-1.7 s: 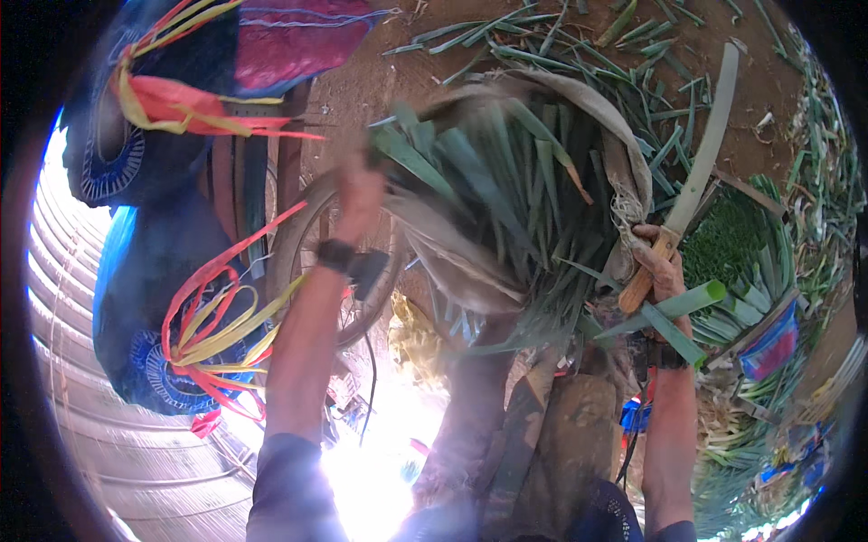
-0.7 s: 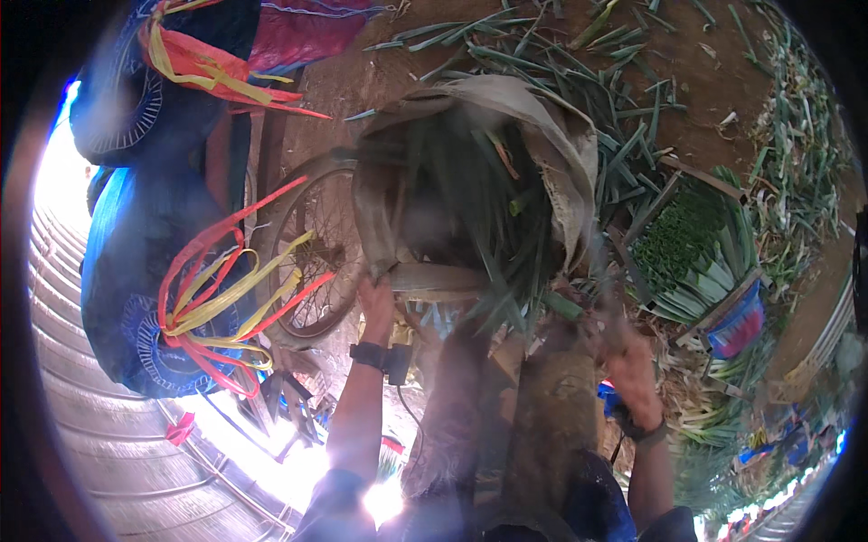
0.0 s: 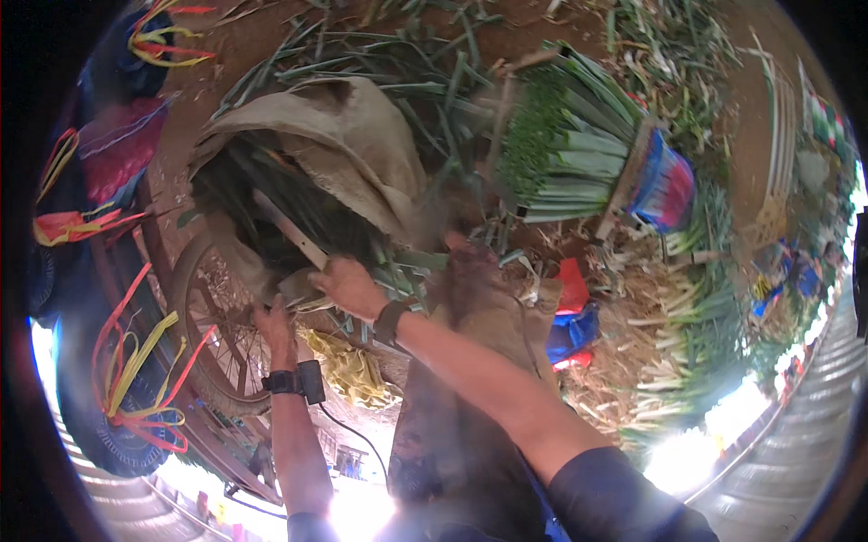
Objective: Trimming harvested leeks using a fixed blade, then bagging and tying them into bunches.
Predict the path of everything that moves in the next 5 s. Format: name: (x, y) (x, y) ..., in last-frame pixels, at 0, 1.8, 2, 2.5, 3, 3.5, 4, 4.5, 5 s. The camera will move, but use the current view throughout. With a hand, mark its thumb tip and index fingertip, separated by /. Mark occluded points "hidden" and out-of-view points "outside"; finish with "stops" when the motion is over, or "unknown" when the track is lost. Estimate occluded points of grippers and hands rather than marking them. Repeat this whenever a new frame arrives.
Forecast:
beige cloth sack of leek trimmings: (309, 176) (349, 172) stops
leek bundle in blue and pink mesh bag: (590, 149) (590, 149) (590, 149) (590, 149) (590, 149) (590, 149) (575, 165) (554, 172) (556, 175)
metal bundling frame with hinged clamp bar: (625, 179) (582, 167) (590, 174) (593, 179) (600, 176) (589, 178) (624, 195) (585, 140) (585, 140)
left hand: (280, 292)/(271, 286) (568, 255)/(554, 250) (571, 251)/(558, 245) (563, 246)/(557, 247) (552, 237)/(551, 242) (531, 247)/(534, 245) (636, 257)/(620, 255) (603, 253)/(592, 251) (511, 263)/(508, 260)
right hand: (313, 278)/(327, 268) (608, 229)/(605, 226) (610, 226)/(606, 224) (620, 229)/(613, 216) (617, 233)/(599, 224) (614, 241)/(599, 233) (634, 130)/(623, 120) (655, 154)/(644, 138) (638, 77)/(632, 78)

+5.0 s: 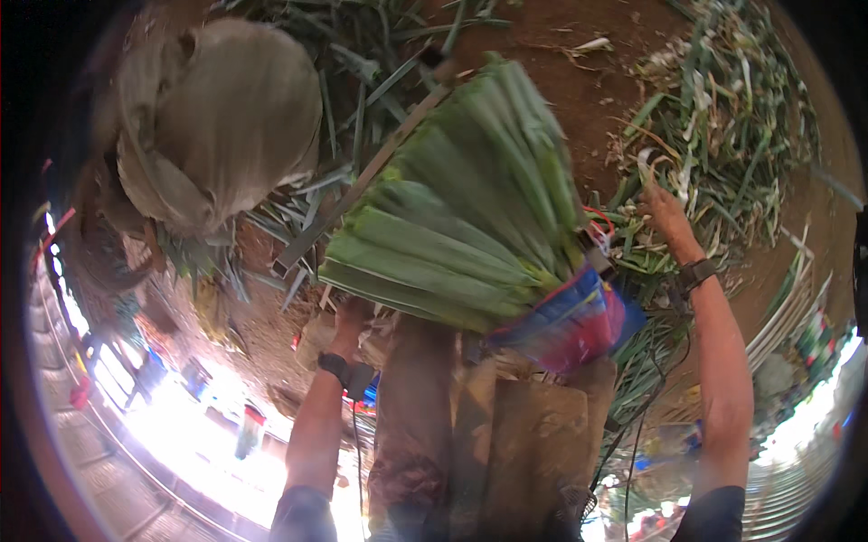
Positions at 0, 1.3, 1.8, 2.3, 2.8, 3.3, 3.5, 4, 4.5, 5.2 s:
leek bundle in blue and pink mesh bag: (475, 237) (506, 282) (546, 350) (577, 360) (581, 358) (584, 357) (582, 357) (591, 363) (603, 349) (594, 355)
left hand: (356, 301)/(361, 295) (388, 225)/(395, 201) (487, 358)/(483, 318) (578, 443)/(569, 411) (492, 366)/(489, 351) (550, 337)/(542, 311) (560, 313)/(550, 285) (582, 344)/(588, 284) (614, 409)/(625, 349) (568, 338)/(560, 331)
right hand: (647, 185)/(641, 184) (504, 158)/(501, 157) (573, 350)/(558, 282) (628, 423)/(597, 376) (637, 412)/(614, 381) (645, 406)/(620, 377) (646, 405)/(624, 378) (646, 405)/(621, 376) (657, 426)/(637, 346) (626, 432)/(605, 397)

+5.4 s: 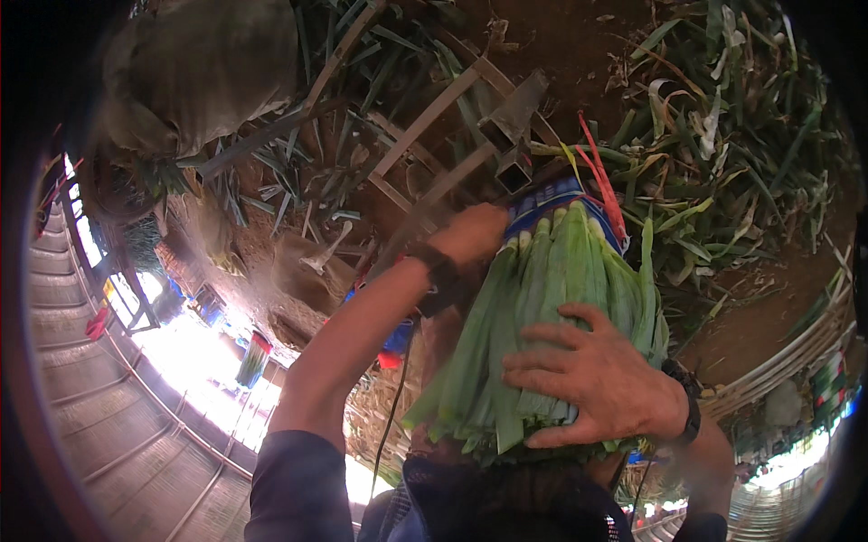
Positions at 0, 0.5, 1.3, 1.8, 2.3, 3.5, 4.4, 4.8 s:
leek bundle in blue and pink mesh bag: (549, 312) (553, 318) (560, 311) (644, 346) (590, 336) (599, 338) (549, 325) (549, 314)
left hand: (496, 237)/(496, 234) (505, 229)/(503, 231) (529, 245)/(521, 248) (561, 378)/(538, 359) (512, 401)/(495, 358) (516, 395)/(504, 351) (376, 412)/(369, 398) (361, 383)/(360, 357)
right hand: (535, 439)/(519, 379) (540, 437)/(527, 381) (534, 435)/(521, 376) (591, 541)/(585, 514) (641, 285)/(626, 265) (627, 412)/(637, 406) (600, 379)/(602, 359) (603, 353)/(599, 345)

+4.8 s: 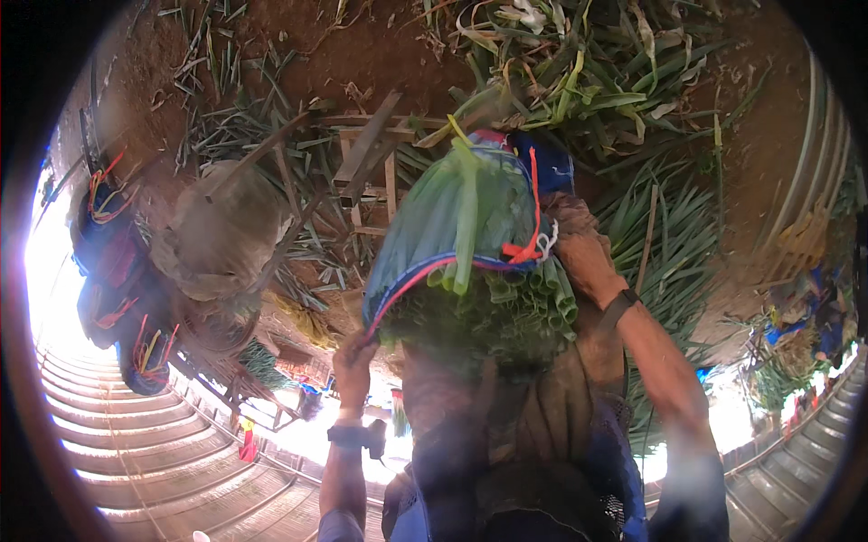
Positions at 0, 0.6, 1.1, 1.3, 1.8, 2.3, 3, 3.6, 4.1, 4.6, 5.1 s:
leek bundle in blue and pink mesh bag: (475, 244) (450, 200) (467, 216) (462, 224) (455, 305) (465, 275) (471, 273) (487, 264) (497, 255) (503, 253) (505, 247)
loose green leek leaf: (465, 224) (465, 224) (465, 224) (465, 224) (465, 224) (465, 224) (465, 224) (412, 168) hidden hidden hidden
left hand: (373, 346)/(369, 331) (338, 260)/(335, 253) (336, 262)/(342, 251) (338, 266)/(347, 258) (356, 407)/(360, 413) (407, 387)/(407, 379) (306, 285)/(306, 281) (360, 148)/(376, 114) (412, 295)/(416, 271) (452, 173)/(438, 147) (443, 172)/(445, 171)
right hand: (563, 247)/(557, 242) (568, 164)/(568, 155) (566, 206)/(562, 198) (567, 283)/(560, 281) (557, 440)/(543, 434) (577, 293)/(583, 266) (578, 382)/(584, 368) (598, 371)/(610, 363) (656, 339)/(653, 339) (547, 188)/(544, 181) (569, 190)/(565, 191)

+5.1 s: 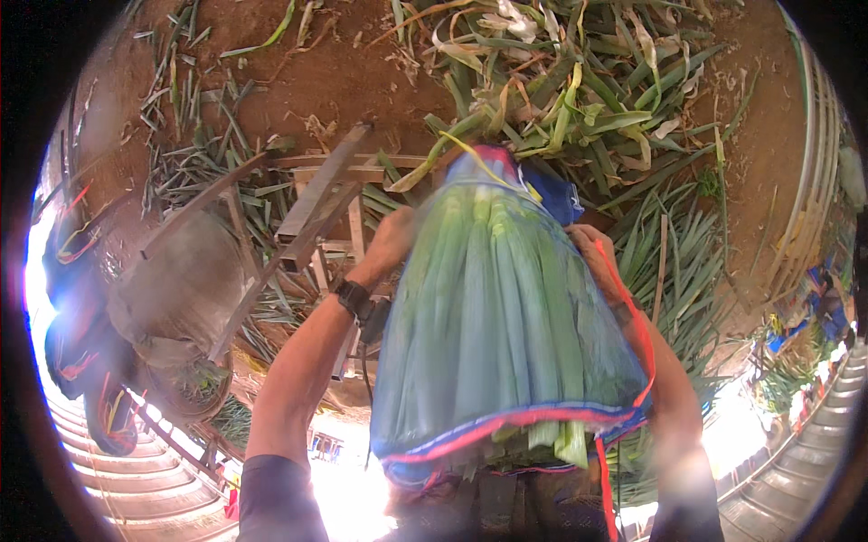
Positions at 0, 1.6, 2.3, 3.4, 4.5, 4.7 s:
leek bundle in blue and pink mesh bag: (499, 312) (483, 457) (500, 334) (427, 307) (468, 368) (439, 389)
left hand: (418, 223)/(421, 222) (356, 531)/(358, 526) (415, 447)/(413, 431) (310, 392)/(314, 394) (416, 456)/(420, 451) (401, 458)/(403, 449)
right hand: (572, 235)/(566, 237) outside/(605, 533) (617, 386)/(608, 360) (575, 356)/(565, 341) (351, 399)/(361, 366) outside

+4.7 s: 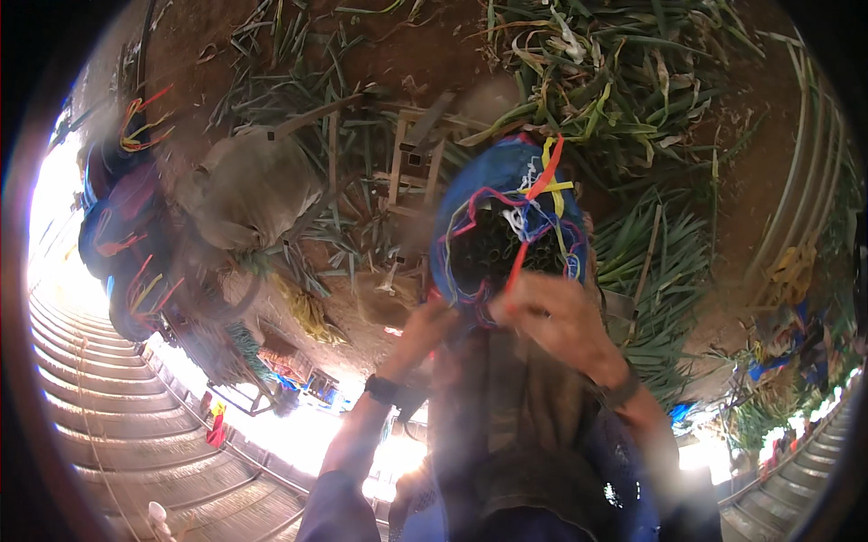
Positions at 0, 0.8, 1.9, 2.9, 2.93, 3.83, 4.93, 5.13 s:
leek bundle in blue and pink mesh bag: (509, 230) (562, 255) (548, 239) (565, 279) (563, 284) (557, 350) (511, 237) (497, 231)
left hand: (453, 311)/(453, 308) (551, 188)/(556, 177) (523, 148)/(521, 121) (594, 252)/(596, 246) (589, 237)/(589, 234) (515, 274)/(503, 260) (506, 275)/(497, 251) (485, 326)/(483, 306)
right hand: (503, 313)/(506, 308) (675, 417)/(676, 409) (646, 201)/(605, 211) (679, 233)/(640, 202) (683, 229)/(641, 197) outside/(456, 468) (517, 240)/(503, 241) (526, 224)/(502, 235)

